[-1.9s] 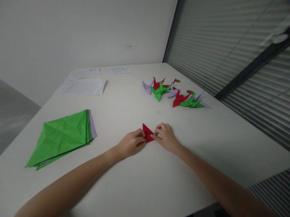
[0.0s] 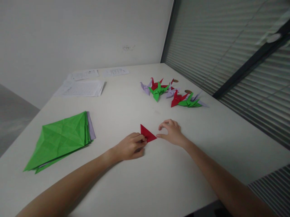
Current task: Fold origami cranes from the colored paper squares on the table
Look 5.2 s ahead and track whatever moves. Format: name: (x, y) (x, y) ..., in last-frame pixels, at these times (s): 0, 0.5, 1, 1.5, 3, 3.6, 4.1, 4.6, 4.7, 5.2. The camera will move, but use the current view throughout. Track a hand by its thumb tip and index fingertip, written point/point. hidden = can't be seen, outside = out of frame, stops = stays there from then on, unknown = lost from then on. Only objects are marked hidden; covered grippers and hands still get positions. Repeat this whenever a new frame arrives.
partly folded red origami paper: (148, 134) (148, 139) (149, 143) (148, 147) (150, 137) (148, 137) (150, 141) (152, 145) (153, 146) (150, 148)
left hand: (144, 149)/(148, 148) (145, 148)/(152, 138) (147, 154)/(152, 146) (145, 149)/(152, 135) (147, 151)/(149, 141) (148, 149)/(147, 137) (144, 144)/(150, 137) (143, 145)/(151, 134) (144, 146)/(150, 134) (139, 141)/(147, 138)
right hand: (157, 133)/(159, 130) (155, 139)/(152, 140) (154, 138)/(151, 138) (152, 145)/(156, 148) (155, 145)/(152, 143) (154, 138)/(153, 140) (156, 140)/(146, 135) (154, 137)/(150, 135) (153, 137)/(149, 133) (153, 141)/(152, 141)

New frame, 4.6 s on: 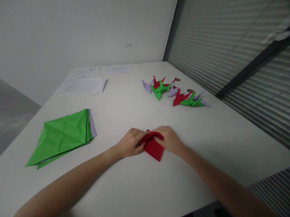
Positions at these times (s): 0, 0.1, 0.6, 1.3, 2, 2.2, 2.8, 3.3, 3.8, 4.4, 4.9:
partly folded red origami paper: (153, 144) (154, 145) (151, 147) (146, 151) (147, 144) (146, 138) (146, 138) (144, 140) (145, 142) (144, 139) (144, 139)
left hand: (144, 144)/(152, 133) (144, 144)/(151, 133) (140, 139)/(148, 137) (141, 142)/(140, 147) (144, 134)/(144, 124) (143, 136)/(144, 124) (143, 132)/(147, 124) (145, 130)/(148, 130) (144, 131)/(149, 131) (142, 128)/(147, 127) (143, 129)/(145, 126)
right hand: (155, 136)/(150, 134) (154, 136)/(150, 132) (153, 140)/(153, 140) (151, 142)/(151, 146) (156, 131)/(156, 131) (157, 130)/(156, 130) (159, 130)/(153, 128) (159, 130)/(152, 127) (160, 130)/(152, 128) (156, 131)/(154, 129) (158, 129)/(156, 129)

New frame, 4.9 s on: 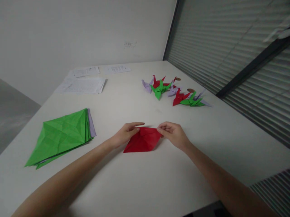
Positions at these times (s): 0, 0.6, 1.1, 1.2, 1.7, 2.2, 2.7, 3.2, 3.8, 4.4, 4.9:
partly folded red origami paper: (144, 139) (146, 144) (147, 138) (147, 138) (148, 135) (148, 132) (146, 131) (145, 131) (142, 131) (142, 131) (145, 131)
left hand: (142, 129)/(145, 126) (146, 137)/(146, 129) (145, 144)/(141, 146) (145, 145)/(141, 147) (146, 145)/(141, 145) (144, 137)/(149, 132) (140, 134)/(144, 129) (137, 132)/(143, 132) (128, 130)/(126, 132) (120, 132)/(120, 135) (143, 135)/(147, 123)
right hand: (157, 129)/(156, 128) (156, 143)/(153, 146) (153, 145)/(150, 144) (152, 146)/(150, 146) (152, 145)/(151, 145) (154, 135)/(152, 136) (153, 132)/(150, 131) (156, 132)/(152, 134) (160, 133)/(156, 134) (161, 134)/(157, 135) (159, 134)/(150, 132)

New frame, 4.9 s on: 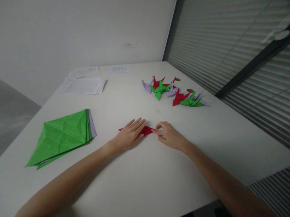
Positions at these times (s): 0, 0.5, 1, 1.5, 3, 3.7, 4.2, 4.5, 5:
partly folded red origami paper: (145, 131) (144, 130) (144, 134) (147, 133) (145, 133) (147, 130) (148, 137) (150, 139) (148, 143)
left hand: (143, 135)/(147, 123) (141, 135)/(145, 125) (144, 142)/(147, 126) (144, 137)/(147, 128) (135, 132)/(145, 128) (144, 145)/(146, 134) (143, 141)/(146, 139) (145, 142)/(149, 137) (140, 137)/(145, 131)
right hand: (159, 134)/(150, 132) (163, 133)/(156, 133) (155, 135)/(150, 132) (161, 125)/(157, 124) (153, 143)/(150, 141) (155, 135)/(155, 137) (152, 142)/(148, 135) (156, 137)/(151, 137) (152, 136)/(151, 137)

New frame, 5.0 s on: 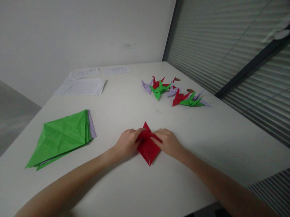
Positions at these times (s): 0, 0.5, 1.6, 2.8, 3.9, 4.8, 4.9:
partly folded red origami paper: (148, 144) (148, 146) (149, 133) (149, 134) (147, 134) (143, 129) (142, 129)
left hand: (140, 138)/(145, 131) (139, 139)/(141, 143) (143, 139)/(142, 141) (143, 138)/(148, 133) (138, 135)/(145, 133) stops
right hand: (152, 137)/(151, 137) (152, 141)/(152, 143) (156, 143)/(153, 132) (155, 136)/(155, 138) (158, 136)/(155, 137) (161, 138)/(157, 136) (161, 135)/(159, 135)

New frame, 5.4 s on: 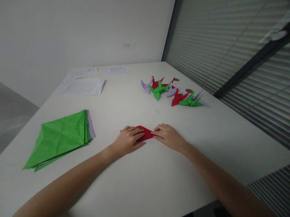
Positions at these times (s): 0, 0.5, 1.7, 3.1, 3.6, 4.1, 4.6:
partly folded red origami paper: (145, 133) (145, 134) (146, 134) (149, 135) (151, 138) stops
left hand: (145, 143)/(146, 134) (144, 142)/(146, 137) (145, 142)/(145, 141) (145, 145)/(149, 145) (148, 150)/(152, 149) (148, 153)/(151, 151) (147, 153)/(151, 151)
right hand: (153, 136)/(151, 135) (152, 139)/(149, 135) (151, 137)/(149, 135) (153, 140)/(151, 140) (154, 137)/(154, 140) (153, 136)/(155, 138) (155, 139)/(156, 141)

